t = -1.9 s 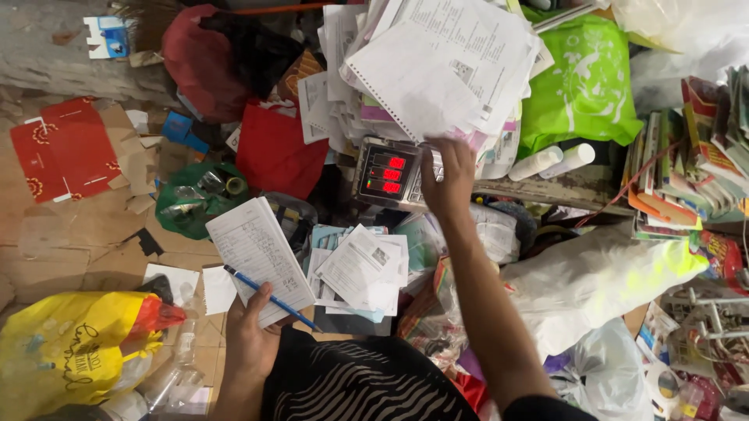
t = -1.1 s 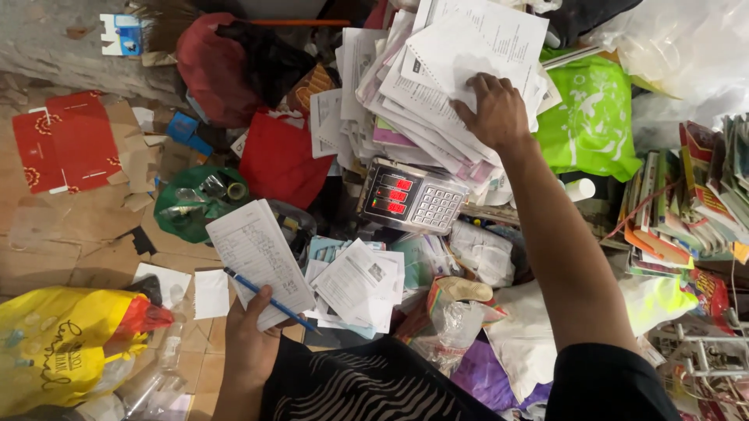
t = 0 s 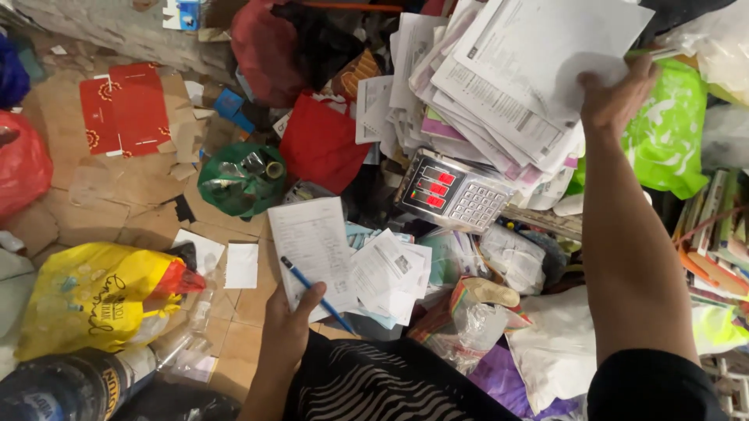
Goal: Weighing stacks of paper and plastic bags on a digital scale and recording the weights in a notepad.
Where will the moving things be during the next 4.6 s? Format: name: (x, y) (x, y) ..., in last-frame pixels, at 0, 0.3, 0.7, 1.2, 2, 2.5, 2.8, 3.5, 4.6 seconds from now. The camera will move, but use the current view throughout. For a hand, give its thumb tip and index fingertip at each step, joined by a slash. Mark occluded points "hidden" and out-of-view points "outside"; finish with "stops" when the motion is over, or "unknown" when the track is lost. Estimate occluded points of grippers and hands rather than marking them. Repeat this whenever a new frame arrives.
handwritten notepad: (312, 255) (331, 247) (314, 224) (295, 223) (297, 234) (281, 236) (283, 230) (281, 241) (267, 276)
blue pencil: (318, 297) (333, 288) (315, 262) (300, 263) (301, 275) (293, 276) (294, 270) (293, 280) (274, 311)
bunch of white sheets with a spiral-edged page: (552, 49) (576, 106) (424, 260) (406, 266) (406, 266) (406, 266) (406, 266) (406, 266) hidden
printed sheet with a grey header stripe: (497, 108) (497, 108) (497, 108) (497, 108) (497, 108) (497, 108) (515, 82) (417, 179) (422, 260)
left hand: (318, 283)/(321, 276) (335, 276)/(337, 265) (322, 256)/(323, 247) (302, 254)/(304, 245) (302, 261)/(305, 250) (292, 265)/(290, 248) (294, 259)/(292, 242) (291, 268)/(291, 254) (275, 299)/(275, 289)
right hand: (583, 79)/(621, 59) (577, 150)/(602, 135) (452, 281)/(461, 269) (413, 321)/(414, 320) (431, 287)/(427, 287) (503, 121)/(537, 83) (488, 135)/(508, 98) (439, 220)/(438, 216) (454, 260)/(454, 256)

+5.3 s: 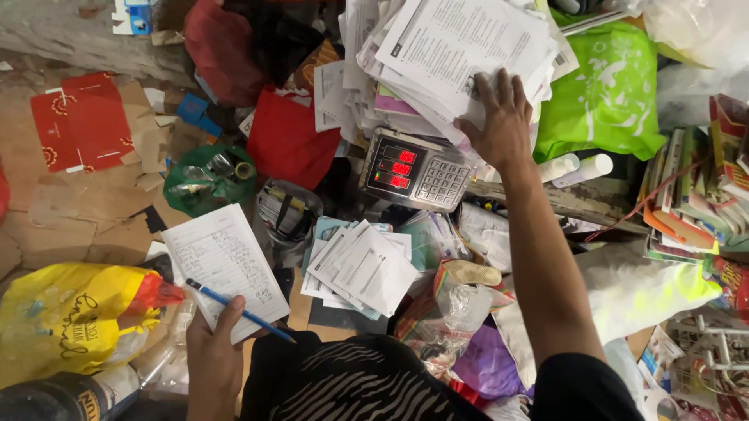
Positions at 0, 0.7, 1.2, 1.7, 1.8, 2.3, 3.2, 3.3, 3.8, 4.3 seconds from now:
handwritten notepad: (226, 271) (229, 267) (217, 277) (236, 269) (237, 270) (250, 257) (237, 272) (236, 274) (244, 277) (249, 262)
blue pencil: (241, 311) (243, 305) (231, 314) (247, 308) (247, 308) (260, 296) (249, 310) (246, 312) (251, 315) (258, 301)
printed sheet with text columns and a small picture: (456, 49) (402, 170) (356, 241) stops
printed sheet with a small portrait: hidden (468, 66) (468, 66) (468, 66) (468, 66) (470, 66) (380, 205) (379, 231) (367, 258) (367, 258)
left hand: (239, 300)/(241, 288) (239, 294)/(236, 280) (229, 299)/(229, 286) (244, 294)/(244, 281) (244, 295)/(245, 283) (257, 284)/(261, 276) (245, 295)/(247, 282) (243, 300)/(245, 289) (251, 303)/(252, 292) (257, 287)/(256, 275)
right hand: (459, 122)/(486, 74) (416, 239)/(407, 223) (380, 325)/(386, 317) (447, 158)/(465, 135) (455, 139)/(473, 108) (456, 127)/(482, 92) (418, 247)/(404, 230) (410, 268)/(397, 249) (391, 298)/(392, 291) (494, 124)/(507, 100)

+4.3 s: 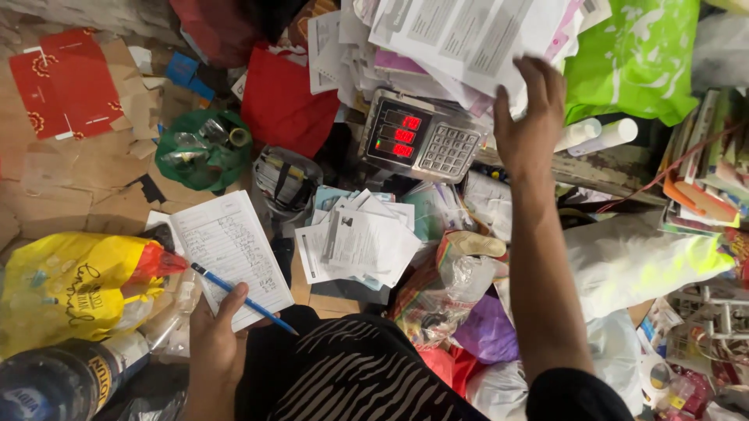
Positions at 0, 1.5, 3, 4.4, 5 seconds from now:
handwritten notepad: (232, 258) (214, 244) (286, 383) (286, 327) (286, 335)
blue pencil: (245, 299) (229, 285) (305, 407) (299, 334) (301, 344)
printed sheet with grey bars: (459, 29) (391, 179) (362, 266) (339, 229) hidden
white sheet with grey circles: hidden (416, 80) (284, 226) (271, 249) (299, 217)
left hand: (242, 286)/(241, 270) (223, 274)/(226, 258) (297, 393)/(291, 391) (295, 331)/(287, 335) (293, 339)/(295, 343)
right hand: (499, 93)/(516, 64) (416, 233)/(402, 217) (386, 268)/(397, 245) (297, 239)/(298, 235) (365, 244)/(369, 239)

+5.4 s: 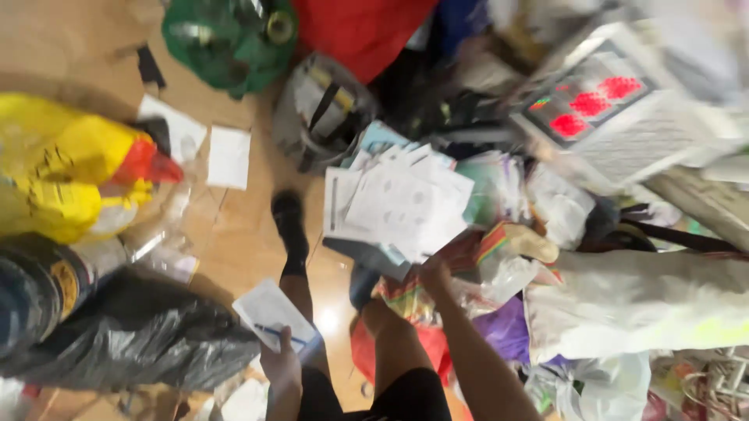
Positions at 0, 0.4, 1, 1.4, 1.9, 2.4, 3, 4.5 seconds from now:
handwritten notepad: (275, 319) (272, 297) (244, 186) (176, 172) (204, 135) (204, 192) (207, 249) (239, 244)
blue pencil: (281, 334) (284, 326) (254, 232) (191, 209) (222, 187) (224, 235) (227, 290) (259, 288)
pink-bordered page with two photos: outside outside outside outside outside (430, 220) (421, 179) (421, 179)
pink-bordered page with dark pictures: hidden hidden hidden hidden outside outside outside (710, 25)
left hand: (286, 332)/(271, 328) (285, 317)/(278, 309) (251, 216)/(249, 198) (188, 195)/(183, 176) (215, 173)/(202, 145) (216, 229)/(196, 206) (223, 278)/(205, 257) (251, 278)/(240, 252)
right hand: (417, 269)/(420, 264) (435, 352)/(435, 344) (738, 100)/outside (741, 54)/outside outside (466, 245)/(464, 238) (396, 284)/(398, 278) (668, 126)/(688, 85)

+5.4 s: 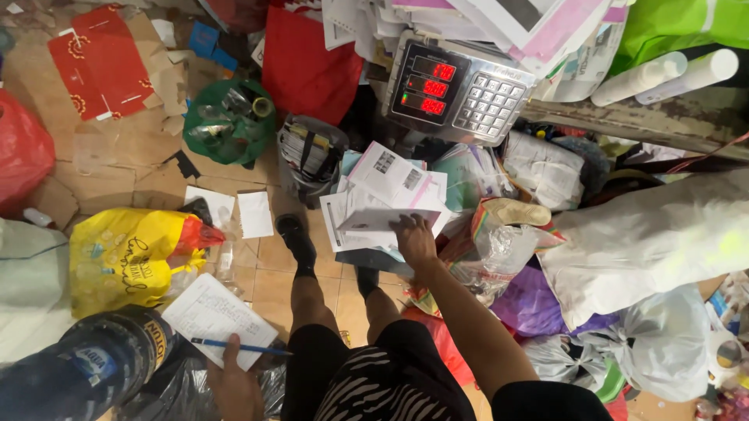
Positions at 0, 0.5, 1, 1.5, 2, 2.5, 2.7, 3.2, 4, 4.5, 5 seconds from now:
handwritten notepad: (219, 322) (227, 320) (232, 321) (225, 314) (224, 306) (219, 304) (217, 303) (213, 304) stops
blue pencil: (242, 346) (250, 345) (255, 344) (252, 337) (250, 329) (247, 327) (244, 327) stops
pink-bordered page with dark pictures: (389, 219) (384, 198) stops
left hand: (233, 339)/(228, 329) (241, 337)/(238, 329) (247, 338)/(237, 326) (242, 333)/(233, 318) (239, 324)/(231, 308) (234, 321)/(227, 305) (232, 321)/(225, 306) (230, 323)/(225, 308) stops
right hand: (400, 232)/(392, 222) (406, 308)/(409, 304) (407, 270)/(406, 256) (444, 175)/(456, 142) (462, 166)/(481, 130) (482, 154)/(512, 117) (485, 147)/(513, 111) (485, 144)/(510, 110) (457, 161)/(466, 127) (456, 159)/(469, 121) (463, 143)/(479, 102)

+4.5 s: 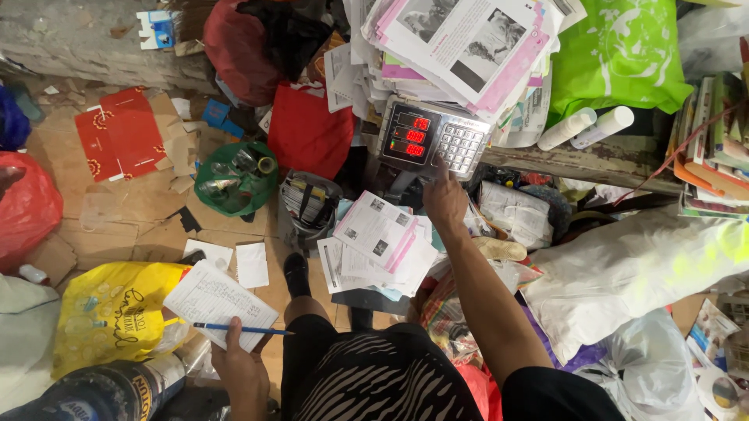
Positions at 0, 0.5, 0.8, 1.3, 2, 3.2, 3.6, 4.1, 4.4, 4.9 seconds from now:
right hand: (433, 184)/(441, 154) (437, 171)/(448, 139) (443, 169)/(453, 135) (446, 175)/(458, 134) (444, 202)/(458, 168) (436, 202)/(455, 168) (432, 200)/(447, 166) (436, 191)/(448, 161) (437, 186)/(451, 150) (435, 186)/(452, 148)

